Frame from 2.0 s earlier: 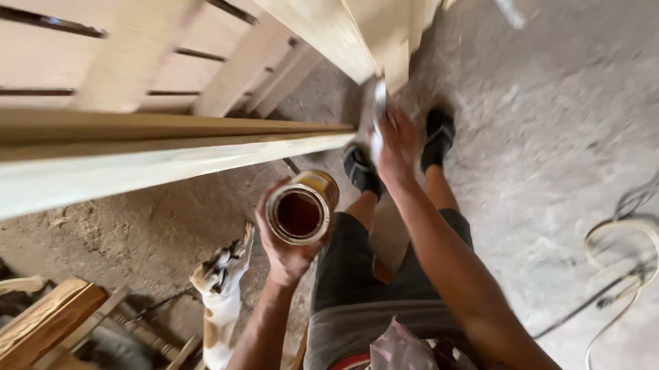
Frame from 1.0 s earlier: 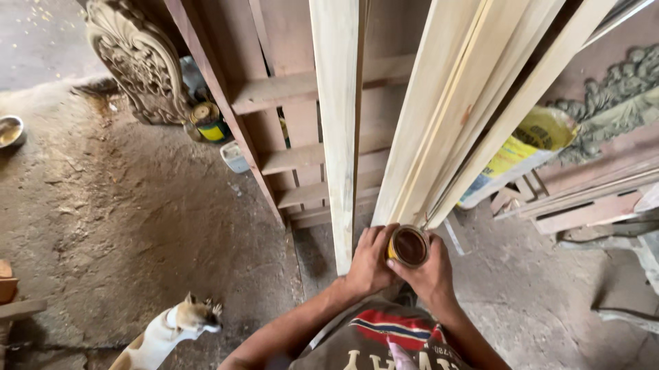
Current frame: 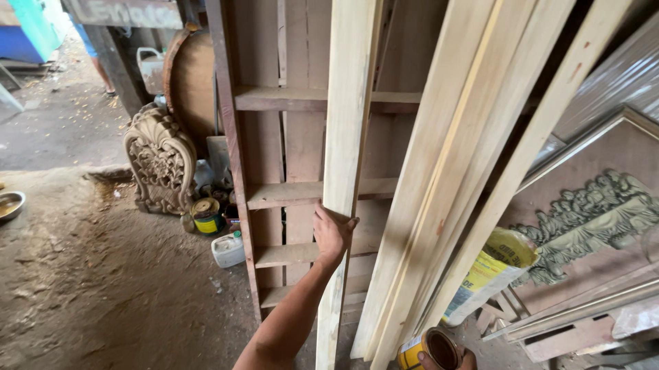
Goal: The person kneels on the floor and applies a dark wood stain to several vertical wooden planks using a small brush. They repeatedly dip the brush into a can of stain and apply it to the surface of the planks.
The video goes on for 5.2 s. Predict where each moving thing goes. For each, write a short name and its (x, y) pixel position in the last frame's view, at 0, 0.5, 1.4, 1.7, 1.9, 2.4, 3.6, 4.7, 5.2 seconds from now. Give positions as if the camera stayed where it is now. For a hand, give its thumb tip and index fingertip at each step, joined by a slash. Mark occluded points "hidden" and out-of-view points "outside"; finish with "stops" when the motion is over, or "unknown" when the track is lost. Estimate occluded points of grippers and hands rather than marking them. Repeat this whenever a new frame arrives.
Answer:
yellow can of wood stain: (429, 350) (420, 350) (416, 347) (412, 342) (412, 346) (424, 349) (483, 337) (516, 342) (539, 333)
small thin brush-like applicator: hidden hidden hidden hidden hidden hidden (518, 330) (558, 342) (578, 329)
long pale wooden plank: (345, 154) (358, 166) (353, 171) (344, 166) (339, 168) (340, 160) hidden hidden (406, 242)
left hand: (354, 221)/(320, 205) (363, 234)/(336, 223) (355, 237)/(328, 225) (348, 232)/(321, 221) (345, 228)/(318, 216) (350, 225)/(324, 216) unknown
right hand: (422, 352)/(433, 331) (407, 346)/(409, 326) (413, 347)/(418, 326) (411, 344)/(429, 330) (409, 346)/(430, 335) (420, 350)/(439, 336) (481, 342)/(501, 330) (514, 347)/(538, 340) (537, 341)/(560, 333)

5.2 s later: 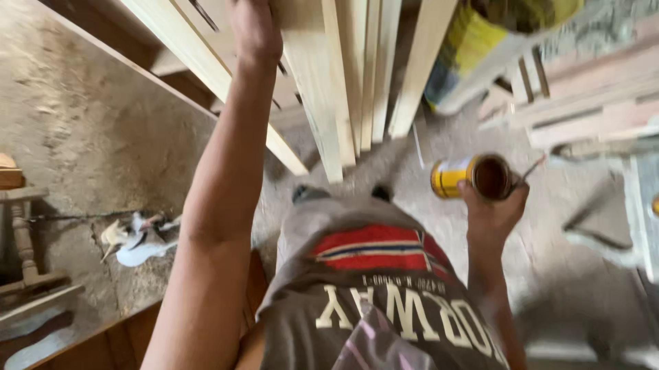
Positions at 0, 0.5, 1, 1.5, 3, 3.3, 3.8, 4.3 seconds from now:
yellow can of wood stain: (471, 178) (472, 173) (462, 160) (477, 185) (266, 53) (273, 52) (272, 50) (269, 46)
small thin brush-like applicator: (526, 174) (522, 157) (512, 149) (525, 169) outside hidden hidden hidden
long pale wooden plank: (307, 57) outside outside outside hidden hidden hidden hidden
left hand: outside/(271, 9) (281, 14)/(265, 11) (373, 19)/outside outside (324, 86)/(220, 22) (326, 89)/(221, 24) (321, 86)/(223, 24) (316, 88)/(222, 19)
right hand: (462, 188)/(500, 177) (467, 173)/(495, 161) (458, 166)/(482, 154) (467, 180)/(489, 166) outside unknown

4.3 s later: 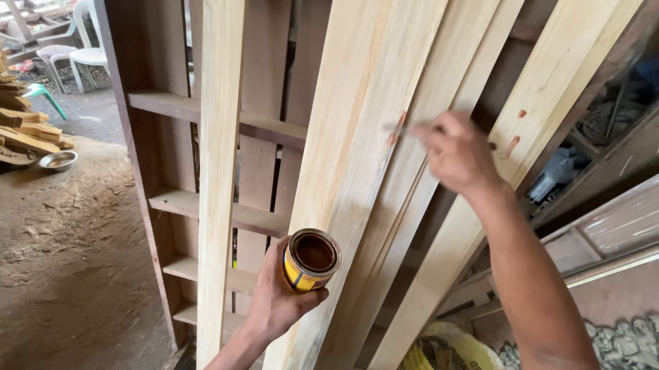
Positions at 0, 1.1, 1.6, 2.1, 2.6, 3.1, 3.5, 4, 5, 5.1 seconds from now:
yellow can of wood stain: (311, 260) (286, 257) (294, 239) (296, 252) (278, 261) (241, 310) outside outside outside outside
small thin brush-like applicator: (427, 131) outside outside outside (488, 148) (459, 302) outside outside outside outside
left hand: (324, 292)/(296, 238) (306, 282)/(271, 231) (309, 271)/(280, 215) (311, 281)/(280, 228) (296, 287)/(266, 240) (268, 332)/(227, 295) outside/(268, 345) outside outside outside
right hand: (427, 136)/(414, 130) outside outside outside (471, 7)/(476, 10) (460, 309)/(455, 304) outside outside outside outside

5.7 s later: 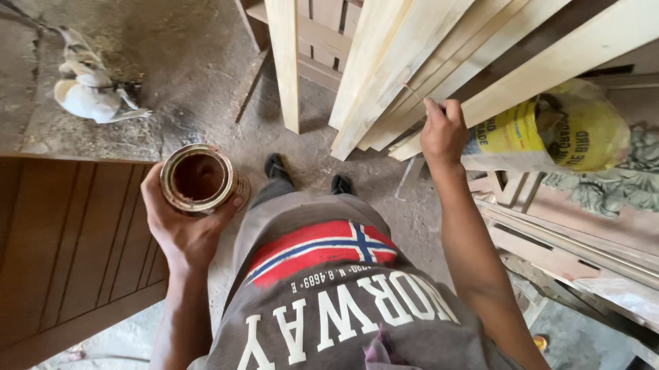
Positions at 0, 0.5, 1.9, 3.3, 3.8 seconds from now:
yellow can of wood stain: (204, 181) (214, 176) (229, 178) (336, 254) (329, 278)
small thin brush-like applicator: (425, 101) (436, 89) (428, 96) (347, 248) (344, 275)
left hand: (239, 197)/(170, 163) (250, 194)/(184, 158) (258, 196)/(206, 156) (320, 275)/(321, 249) (296, 318)/(301, 309)
right hand: (429, 112)/(426, 98) (429, 92)/(424, 80) (429, 114)/(427, 98) (328, 258)/(349, 252) (322, 278)/(342, 277)

